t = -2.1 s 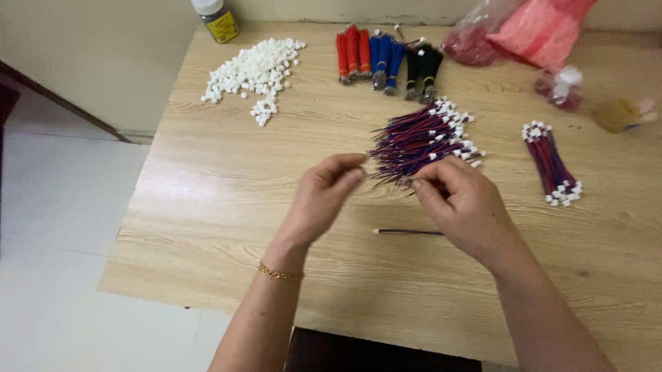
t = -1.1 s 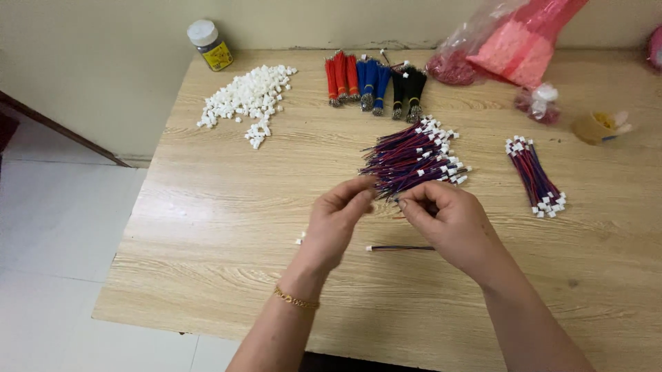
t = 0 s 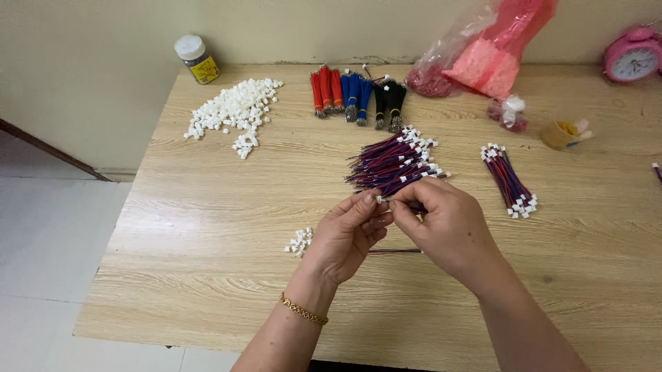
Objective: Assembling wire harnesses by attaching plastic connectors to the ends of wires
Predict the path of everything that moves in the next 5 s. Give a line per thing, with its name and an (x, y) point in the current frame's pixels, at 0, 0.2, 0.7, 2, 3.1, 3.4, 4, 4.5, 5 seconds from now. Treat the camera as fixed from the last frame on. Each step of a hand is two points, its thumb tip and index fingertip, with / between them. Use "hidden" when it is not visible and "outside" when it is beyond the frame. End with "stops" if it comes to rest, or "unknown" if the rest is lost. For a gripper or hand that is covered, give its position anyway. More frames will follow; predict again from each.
red, blue and black wire set: (403, 205) (405, 205) (408, 207) (403, 204) (395, 201) (395, 202) (396, 237) (399, 244) (391, 244)
left hand: (371, 197)/(378, 192) (372, 197)/(380, 193) (375, 200)/(381, 195) (379, 199)/(383, 198) (374, 202)/(378, 197) (377, 204)/(379, 199) (367, 233)/(370, 227) (366, 242)/(366, 237) (366, 230)/(369, 222)
right hand: (394, 203)/(396, 208) (396, 202)/(398, 207) (399, 205)/(401, 210) (393, 201)/(387, 205) (396, 205)/(399, 213) (398, 207)/(401, 213) (413, 221)/(412, 216) (432, 189)/(434, 184) (409, 166)/(406, 163)

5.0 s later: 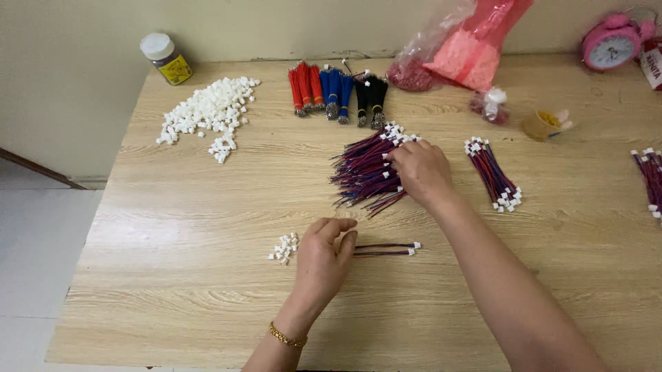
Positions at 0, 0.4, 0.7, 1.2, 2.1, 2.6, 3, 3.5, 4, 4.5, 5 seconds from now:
red, blue and black wire set: hidden (380, 184) (383, 198) (368, 201) (359, 214) (366, 210) (368, 210) (369, 215) stops
left hand: (352, 234)/(356, 225) (385, 193)/(378, 164) (375, 201)/(381, 196) (344, 214)/(347, 212) (352, 219)/(347, 213) (301, 237)/(291, 229) (295, 231)/(292, 230) (332, 207)/(339, 202) (339, 212)/(343, 196) stops
right hand: (394, 164)/(392, 161) (394, 177)/(392, 159) (400, 192)/(395, 173) (383, 209)/(378, 186) (361, 217)/(358, 214) (367, 217)/(367, 216) (364, 219)/(364, 221) (362, 218)/(365, 220) (364, 216)/(366, 217) stops

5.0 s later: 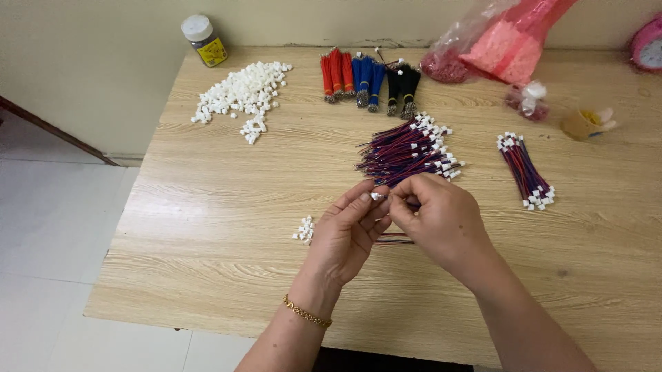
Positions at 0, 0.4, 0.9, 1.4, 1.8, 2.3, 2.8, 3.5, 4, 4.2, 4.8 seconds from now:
red, blue and black wire set: (400, 200) (403, 201) (401, 202) (400, 196) (388, 192) (388, 192) (401, 209) (409, 214) (399, 221) stops
small white plastic connector: (375, 195) (378, 197) (379, 201) (379, 194) (375, 191) (378, 195) (376, 210) hidden hidden hidden (365, 224)
left hand: (366, 197)/(372, 183) (370, 198)/(373, 183) (372, 202)/(377, 192) (371, 194)/(377, 187) (366, 191)/(372, 183) (370, 194)/(376, 186) (371, 211)/(375, 202) (367, 232)/(371, 222) (386, 195)/(386, 174) (419, 201)/(420, 180) (368, 200)/(373, 208)
right hand: (394, 198)/(396, 201) (394, 201)/(398, 204) (392, 202)/(395, 206) (389, 195)/(383, 193) (386, 208)/(383, 208) (393, 198)/(395, 203) (390, 221)/(394, 211) (444, 187)/(445, 175) (454, 176)/(455, 164) (432, 193)/(427, 182) (450, 178)/(449, 167)

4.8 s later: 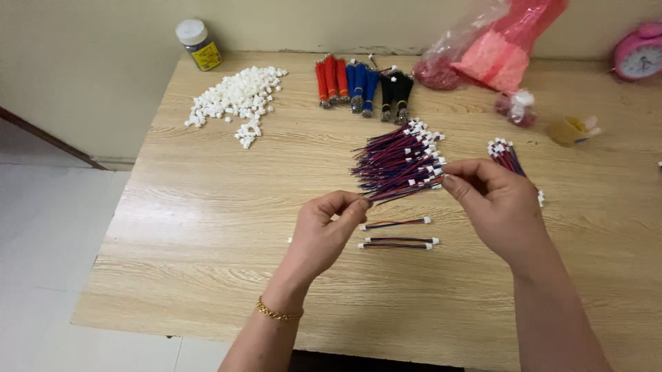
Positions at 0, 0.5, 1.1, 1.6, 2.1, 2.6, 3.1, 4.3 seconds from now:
red, blue and black wire set: (405, 190) (396, 208) (398, 206) (387, 200) (384, 200) (387, 203) stops
left hand: (365, 203)/(370, 210) (385, 216)/(387, 218) (377, 203)/(380, 200) (377, 207)/(376, 199) (310, 218)/(309, 207) (317, 231)/(315, 227) (356, 189)/(365, 181) (368, 197)/(371, 195)
right hand: (445, 182)/(444, 171) (391, 207)/(388, 211) (393, 203)/(390, 208) (387, 202)/(381, 198) (379, 201)/(378, 204) (382, 204)/(381, 206) (383, 205)/(384, 206) (386, 199)/(383, 202)

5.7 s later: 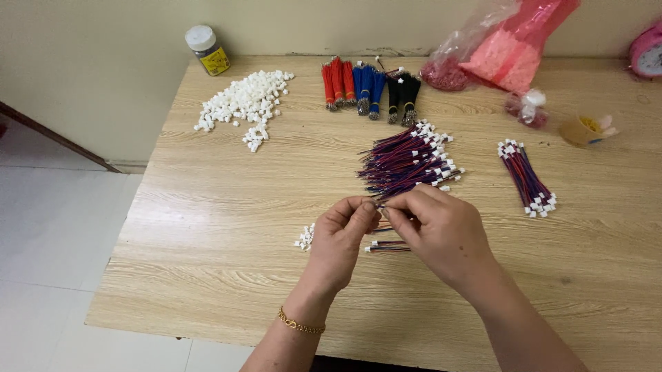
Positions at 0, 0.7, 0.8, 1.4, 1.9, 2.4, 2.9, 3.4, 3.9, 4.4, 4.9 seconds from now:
red, blue and black wire set: (394, 209) (400, 206) (398, 206) (396, 210) (399, 214) (398, 205) (387, 204) (388, 204) (393, 214) (403, 233) (402, 240)
left hand: (370, 204)/(376, 203) (364, 202)/(370, 195) (365, 202)/(373, 194) (368, 205)/(378, 197) (375, 209)/(381, 202) (370, 202)/(377, 197) (366, 202)/(376, 196) (369, 202)/(378, 196) (375, 210)/(382, 201) (373, 232)/(376, 228) (372, 230)/(376, 223)
right hand: (390, 208)/(390, 212) (397, 208)/(396, 214) (396, 210)/(395, 215) (392, 211)/(393, 221) (392, 214)/(394, 220) (389, 204)/(380, 205) (385, 219)/(385, 217) (389, 207)/(395, 212) (384, 212)/(390, 215) (445, 200)/(446, 189) (417, 188)/(417, 182)

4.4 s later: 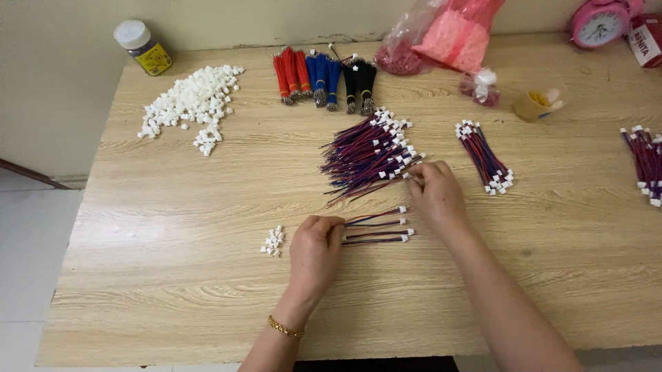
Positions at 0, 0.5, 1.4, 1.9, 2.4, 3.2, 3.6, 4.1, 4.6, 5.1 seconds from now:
red, blue and black wire set: (372, 188) (369, 190) (354, 211) (361, 206) (360, 202) (357, 198) (359, 198) (357, 202) (370, 195) (366, 197)
left hand: (342, 227)/(345, 223) (340, 226)/(344, 218) (366, 222)/(362, 194) (340, 220)/(347, 218) (330, 215)/(334, 221) (325, 203)/(337, 200) (335, 203)/(338, 201) (332, 208)/(332, 206) (278, 229)/(276, 214) (281, 230)/(277, 228)
right hand: (412, 186)/(411, 175) (383, 177)/(382, 171) (370, 214)/(363, 204) (389, 207)/(377, 193) (367, 203)/(364, 187) (360, 205)/(355, 209) (358, 205)/(353, 208) (353, 202)/(350, 194) (368, 200)/(366, 198) (359, 204)/(358, 202)

